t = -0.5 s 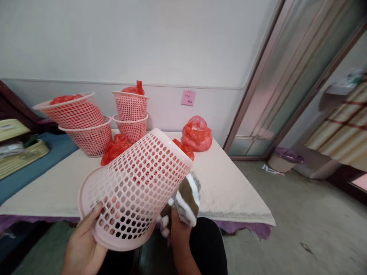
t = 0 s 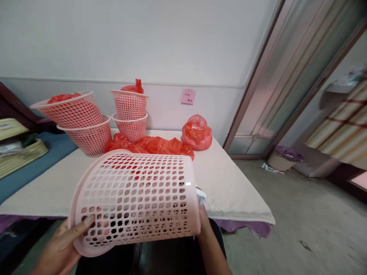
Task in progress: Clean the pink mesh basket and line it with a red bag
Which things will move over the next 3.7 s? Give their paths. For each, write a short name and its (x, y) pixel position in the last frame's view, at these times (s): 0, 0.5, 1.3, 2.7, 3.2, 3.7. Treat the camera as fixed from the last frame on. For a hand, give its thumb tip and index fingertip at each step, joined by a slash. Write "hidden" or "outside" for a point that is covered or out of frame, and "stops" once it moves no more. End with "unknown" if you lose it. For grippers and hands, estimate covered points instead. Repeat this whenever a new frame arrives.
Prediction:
pink mesh basket: (138, 200) (129, 200) (117, 212) hidden (130, 181) (141, 177)
brown and white striped cloth: hidden hidden (191, 185) (187, 196) (206, 180) (215, 186)
left hand: (96, 217)/(97, 203) (92, 218)/(92, 208) (74, 227)/(71, 210) unknown

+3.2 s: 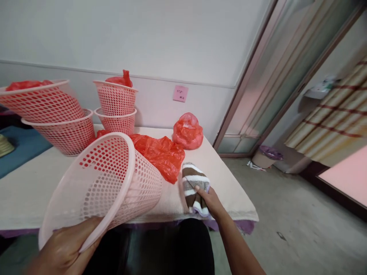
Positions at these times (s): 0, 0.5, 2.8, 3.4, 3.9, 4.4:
pink mesh basket: (106, 191) (116, 186) (147, 179) (146, 174) (141, 198) (141, 198)
brown and white striped cloth: (195, 188) (203, 191) (202, 194) stops
red plastic bag: (161, 154) (161, 154) (164, 151) (222, 141) (226, 179) (162, 152)
left hand: (105, 236)/(113, 221) (125, 225)/(135, 213) (152, 213)/(151, 208) (158, 204)/(154, 203) (140, 181)/(117, 148) (135, 168)/(141, 166)
right hand: (196, 185)/(193, 180) (208, 191)/(207, 186) (193, 162)/(190, 162) (201, 131)/(200, 130) unknown

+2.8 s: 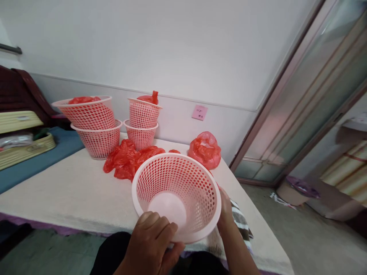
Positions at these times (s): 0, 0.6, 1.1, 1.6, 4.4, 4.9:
pink mesh basket: (175, 199) (175, 193) (172, 216) stops
red plastic bag: (186, 170) (264, 175) (267, 218) (192, 172) (199, 149) (177, 181)
left hand: (179, 239)/(179, 232) (187, 230)/(180, 227) (171, 200)/(155, 164) (164, 185)/(168, 183) (159, 172)/(156, 157) (142, 163)/(139, 155)
right hand: (215, 186)/(212, 185) (237, 160)/(234, 158) unknown

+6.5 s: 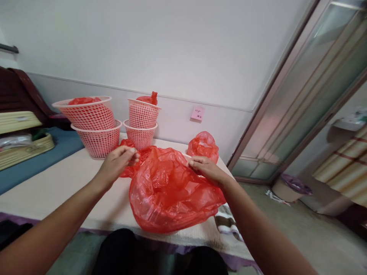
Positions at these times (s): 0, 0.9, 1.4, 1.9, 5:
pink mesh basket: (171, 206) (171, 206) (171, 206) (171, 206) (174, 198)
red plastic bag: (172, 191) (174, 197) (173, 198) (175, 197) (181, 187)
left hand: (137, 149)/(138, 155) (161, 161)/(159, 159) (172, 155)/(170, 160) (166, 164)/(162, 163) (147, 162)/(144, 163)
right hand: (188, 164)/(190, 170) (183, 169)/(183, 172) (181, 187)/(179, 189) (185, 159)/(190, 163) (198, 162)/(200, 163)

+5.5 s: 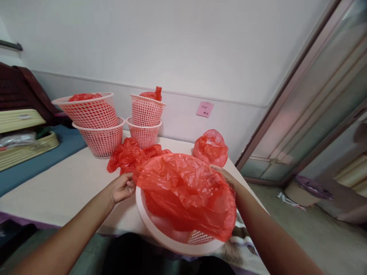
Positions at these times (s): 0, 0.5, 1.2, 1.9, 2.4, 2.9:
left hand: (140, 169)/(141, 172) (141, 184)/(141, 180) (134, 181)/(134, 172) (162, 217)/(159, 225) (145, 231)/(157, 235) (147, 212)/(150, 217)
right hand: (206, 169)/(206, 172) (211, 179)/(212, 183) (230, 195)/(228, 191) (233, 224)/(234, 214) (229, 220)/(228, 211) (229, 212)/(227, 205)

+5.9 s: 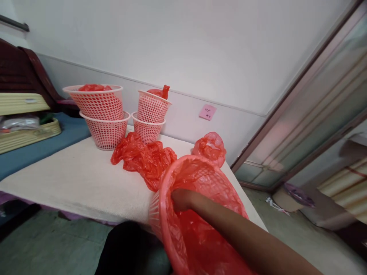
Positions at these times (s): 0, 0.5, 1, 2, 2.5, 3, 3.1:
red plastic bag: (204, 218) (195, 205) (182, 199) (178, 198) stops
right hand: (162, 189)/(165, 192) (191, 191)/(185, 183) (212, 187)/(211, 176) (217, 186)/(208, 184) (226, 196)/(218, 199) (217, 220)/(216, 217) (213, 219)/(213, 217)

